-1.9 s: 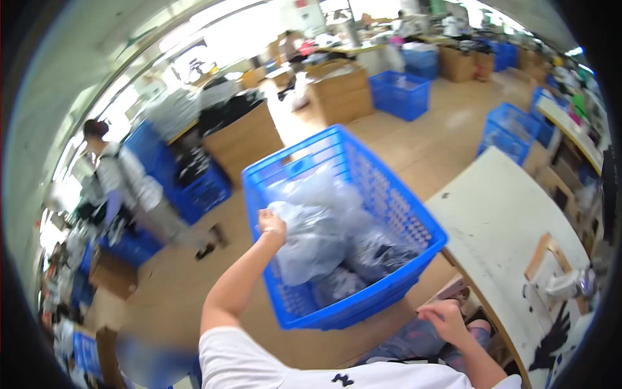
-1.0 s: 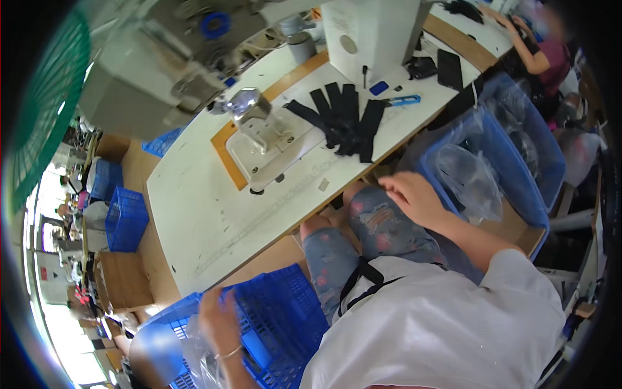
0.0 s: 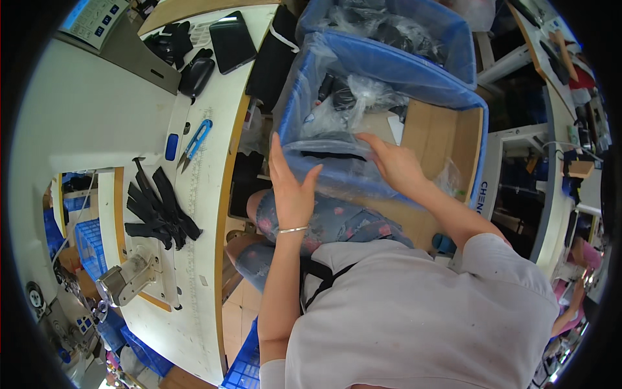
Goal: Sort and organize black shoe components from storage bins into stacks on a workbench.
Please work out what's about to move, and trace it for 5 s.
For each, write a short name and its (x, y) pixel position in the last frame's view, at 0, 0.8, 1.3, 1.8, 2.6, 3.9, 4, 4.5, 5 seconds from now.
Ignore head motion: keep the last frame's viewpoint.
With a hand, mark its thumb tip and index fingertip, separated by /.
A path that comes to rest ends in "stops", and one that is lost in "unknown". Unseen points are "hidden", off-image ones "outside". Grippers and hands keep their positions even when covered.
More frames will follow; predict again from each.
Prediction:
open clear plastic bag: (335, 160) (346, 164) (349, 167) stops
clear plastic bag with red-and-white sticker: (355, 102) (356, 97) (315, 156) (277, 316) (279, 302) (277, 299) (278, 300) (286, 257) (297, 260)
left hand: (317, 166)/(271, 137) (327, 219)/(326, 208) (306, 240)/(271, 227) (286, 296)/(259, 290) (283, 288)/(260, 287) (270, 275)/(270, 267) (270, 275)/(270, 268) (262, 243)/(264, 237) (264, 242)/(274, 224)
right hand: (376, 156)/(362, 134) (371, 95)/(380, 85) (373, 84)/(355, 94) (269, 278)/(273, 277) (278, 267)/(282, 260) (280, 269)/(280, 257) (290, 277)/(287, 267) (305, 279)/(304, 261) (303, 245)/(292, 226)

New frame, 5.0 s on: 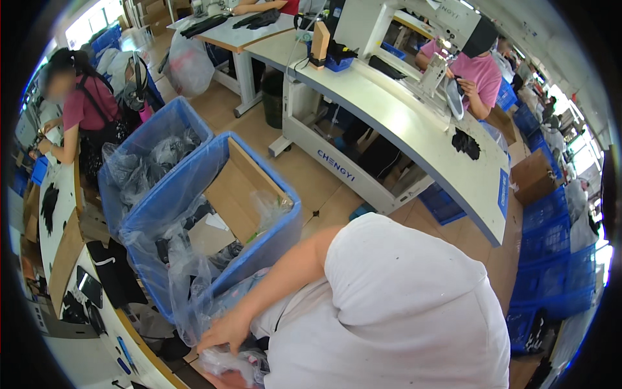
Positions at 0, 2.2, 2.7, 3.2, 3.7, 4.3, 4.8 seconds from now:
clear plastic bag with red-and-white sticker: (233, 364) (97, 278) (167, 239) (194, 226) (175, 233) (190, 206) (171, 178)
left hand: (201, 372)/(204, 357) (76, 337)/(66, 324) (169, 279)/(171, 278) (170, 290)/(169, 283) (176, 291)/(178, 287) (152, 271)/(150, 264) (190, 287)/(188, 282)
right hand: (230, 352)/(209, 349) (46, 101)/(41, 104) (174, 228)/(163, 237) (191, 249)/(183, 247) (187, 264)/(177, 267) (174, 208)/(159, 210) (124, 143)/(122, 122)

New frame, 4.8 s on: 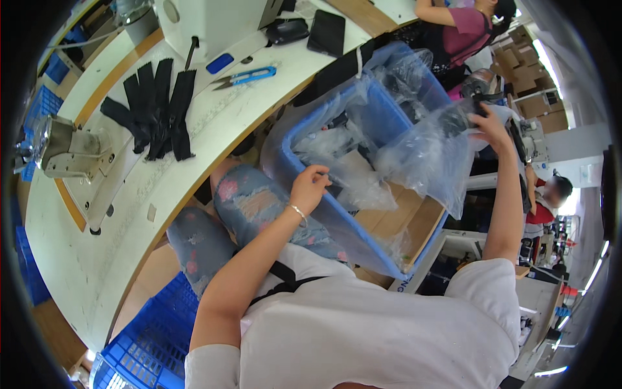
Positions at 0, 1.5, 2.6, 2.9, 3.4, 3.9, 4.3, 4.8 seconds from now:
clear plastic bag with red-and-white sticker: (430, 158) (312, 200) stops
bundle of black fabric strips: (466, 112) (96, 294) (111, 249) (95, 247) (84, 241) (85, 238) (91, 242) (99, 218)
white rubber band: hidden (101, 291) (124, 260) (112, 267) hidden hidden hidden hidden
left hand: (327, 176)/(328, 170) (103, 304)/(99, 276) (99, 250)/(111, 217) (81, 251)/(86, 220) (71, 245)/(75, 224) (87, 226)/(81, 221) (93, 254)/(73, 254) (102, 260)/(81, 255)
right hand: (470, 115)/(478, 104) (109, 282)/(88, 279) (140, 251)/(141, 240) (131, 264)/(133, 255) (242, 90)/(245, 86) (136, 238)/(104, 208) (112, 257)/(101, 219) (112, 239)/(102, 222)

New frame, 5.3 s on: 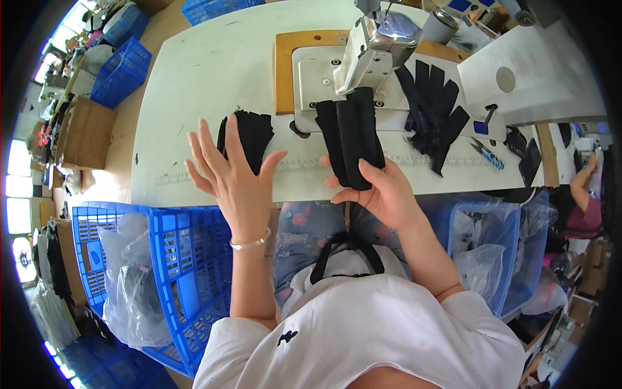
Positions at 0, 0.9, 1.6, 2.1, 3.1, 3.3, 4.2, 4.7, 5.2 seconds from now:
bundle of black fabric strips: (352, 138) (352, 150) (371, 198) (326, 159) (338, 174) (340, 174) (350, 176) stops
left hand: (256, 152)/(228, 121) (355, 169)/(341, 170) (375, 214)/(372, 178) (347, 170)/(355, 151) (352, 179)/(365, 179) (350, 179)/(363, 180) (354, 182)/(367, 186) (355, 184)/(363, 182) (351, 182)/(360, 183)
right hand: (364, 159)/(337, 146) (375, 168)/(360, 150) (385, 200)/(372, 182) (369, 187)/(361, 177) (368, 172)/(372, 161) (376, 164)/(380, 153) (366, 179)/(371, 158) (370, 180)/(370, 160) (373, 174)/(370, 161)

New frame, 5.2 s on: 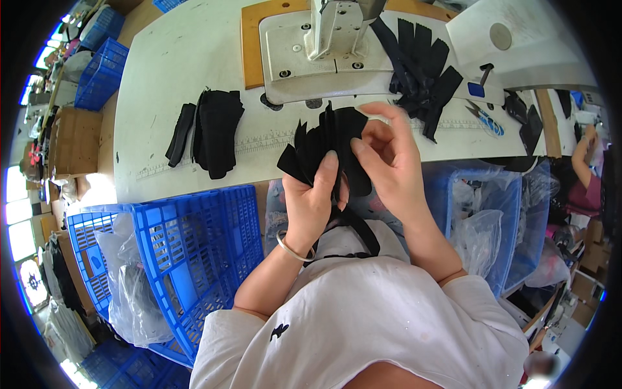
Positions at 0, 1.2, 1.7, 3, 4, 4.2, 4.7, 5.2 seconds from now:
bundle of black fabric strips: (328, 148) (333, 150) (338, 147) (342, 156) (346, 155) (343, 155) (341, 149) (345, 149)
left hand: (331, 154)/(342, 153) (338, 160)/(346, 167) (345, 160)/(346, 163) (338, 165)/(348, 152) (329, 165)/(340, 140) (309, 162)/(342, 146) (305, 168)/(343, 152) (323, 164)/(344, 163)
right hand: (355, 143)/(350, 128) (344, 155)/(354, 132) (353, 146)/(356, 126) (353, 154)/(357, 141) (351, 150)/(353, 138) (354, 148)/(358, 137) (339, 161)/(342, 147) (334, 164)/(345, 154)

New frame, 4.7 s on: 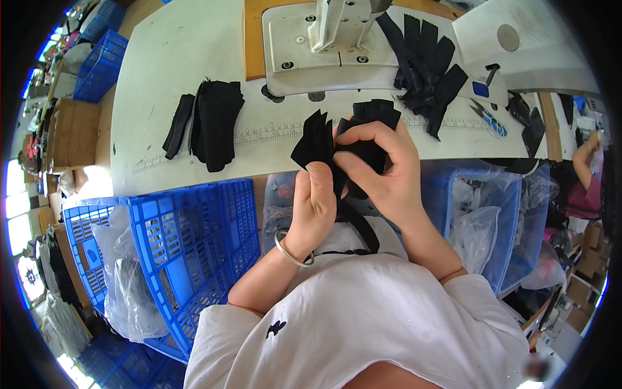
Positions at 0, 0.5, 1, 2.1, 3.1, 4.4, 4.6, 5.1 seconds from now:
bundle of black fabric strips: (345, 144) (348, 144) (347, 146) (356, 146) (357, 146) (370, 117) (337, 123) (345, 124)
left hand: (307, 162)/(346, 147) (326, 159)/(347, 158) (332, 163)/(354, 152) (348, 167)/(345, 137) (362, 181)/(328, 121) (230, 142)/(203, 131) (221, 141)/(198, 130) (200, 148)/(198, 137)
right hand: (342, 156)/(346, 142) (337, 159)/(348, 149) (351, 153)/(354, 137) (344, 159)/(350, 140) (339, 164)/(345, 146) (385, 111)/(364, 62) (357, 127)/(335, 94) (346, 126)/(349, 88)

